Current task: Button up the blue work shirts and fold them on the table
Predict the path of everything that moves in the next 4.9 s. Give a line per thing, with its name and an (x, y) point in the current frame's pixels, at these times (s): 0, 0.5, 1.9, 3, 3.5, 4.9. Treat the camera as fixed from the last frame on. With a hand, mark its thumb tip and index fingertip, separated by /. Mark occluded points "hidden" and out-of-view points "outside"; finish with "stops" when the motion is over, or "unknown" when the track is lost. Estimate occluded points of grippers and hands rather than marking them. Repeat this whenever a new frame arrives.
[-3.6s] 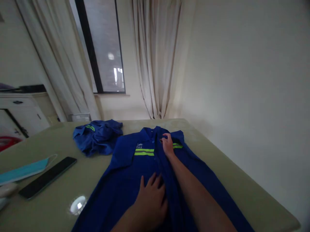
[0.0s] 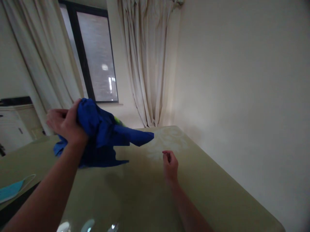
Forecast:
blue work shirt with neon yellow stripes: (118, 169) (92, 158) (92, 158) (138, 179) (152, 177) (138, 171)
right hand: (165, 154)/(163, 153) (144, 176)/(143, 176) (143, 180)/(141, 176) (157, 161)/(157, 156) (190, 151)/(189, 150) (142, 164)/(145, 157)

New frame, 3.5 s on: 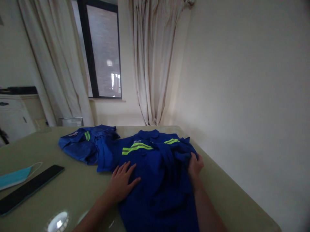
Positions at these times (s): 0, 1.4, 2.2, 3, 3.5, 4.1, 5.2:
blue work shirt with neon yellow stripes: (155, 173) (141, 167) (142, 161) stops
left hand: (137, 174)/(135, 163) (146, 169)/(145, 162) (130, 163)/(137, 158) (140, 212)/(147, 178) (141, 185)/(143, 184) (134, 179)/(138, 176) (136, 183)/(139, 183)
right hand: (192, 151)/(191, 150) (144, 160)/(147, 153) (135, 187)/(143, 178) (150, 161)/(151, 158) (149, 171)/(147, 166) (152, 166)/(151, 166) (142, 183)/(137, 181)

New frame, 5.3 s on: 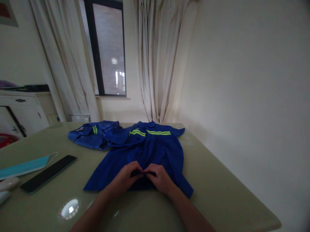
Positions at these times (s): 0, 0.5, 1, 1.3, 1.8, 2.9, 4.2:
left hand: (141, 175)/(142, 174) (142, 173)/(142, 173) (145, 171)/(145, 168) (145, 171)/(143, 169) (144, 171)/(146, 170) (142, 171)/(143, 173) (142, 173)/(143, 174)

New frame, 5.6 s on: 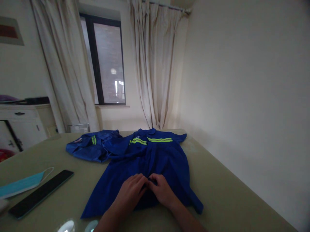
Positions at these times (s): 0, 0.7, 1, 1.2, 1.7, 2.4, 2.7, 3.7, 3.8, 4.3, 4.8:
left hand: (145, 187)/(147, 186) (144, 183)/(144, 187) (141, 185)/(144, 170) (139, 177)/(144, 168) (144, 177)/(147, 172) (148, 180)/(153, 181) (147, 180)/(149, 179) (145, 179)/(152, 175) (145, 178)/(152, 173) (144, 175)/(148, 176) (145, 176)/(151, 176)
right hand: (146, 181)/(147, 184) (146, 179)/(149, 172) (146, 177)/(146, 170) (153, 173)/(149, 171) (151, 173)/(151, 173) (154, 171)/(153, 171) (152, 174)/(150, 173) (151, 176)/(148, 172) stops

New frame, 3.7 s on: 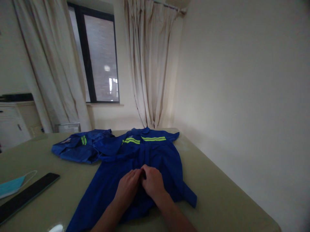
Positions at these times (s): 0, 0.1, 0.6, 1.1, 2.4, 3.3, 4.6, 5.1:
left hand: (137, 179)/(144, 175) (137, 178)/(144, 172) (136, 175)/(140, 175) (137, 176)/(143, 175) (137, 178)/(139, 178) (137, 179)/(140, 180) (137, 178)/(139, 177) (136, 176)/(138, 169)
right hand: (143, 175)/(140, 172) (144, 175)/(140, 171) (143, 173)/(138, 170) (144, 174)/(138, 172) (143, 176)/(140, 176) (144, 178)/(141, 177) (141, 175)/(140, 175) (144, 168)/(146, 172)

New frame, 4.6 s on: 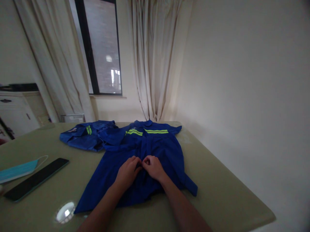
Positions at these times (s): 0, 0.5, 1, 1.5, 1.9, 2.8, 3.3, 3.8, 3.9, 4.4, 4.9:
blue work shirt with neon yellow stripes: (143, 157) (143, 157) (146, 159) (146, 159) (147, 159) (146, 161) (146, 161) (145, 162) stops
left hand: (139, 166)/(141, 165) (139, 164)/(141, 158) (141, 161)/(142, 162) (146, 157)/(146, 155) (145, 156)/(148, 155) (145, 154)/(147, 154) (145, 158)/(148, 156) (143, 164)/(143, 155) (143, 168)/(143, 157) (143, 153)/(146, 150) (144, 150)/(145, 152)
right hand: (144, 164)/(142, 164) (147, 158)/(148, 161) (152, 158)/(150, 159) (150, 155)/(148, 155) (152, 152)/(148, 151) (149, 154)/(147, 155) (150, 155)/(148, 156) (143, 153)/(143, 153) (142, 154)/(146, 153) (150, 153)/(149, 149) (149, 151)/(146, 148)

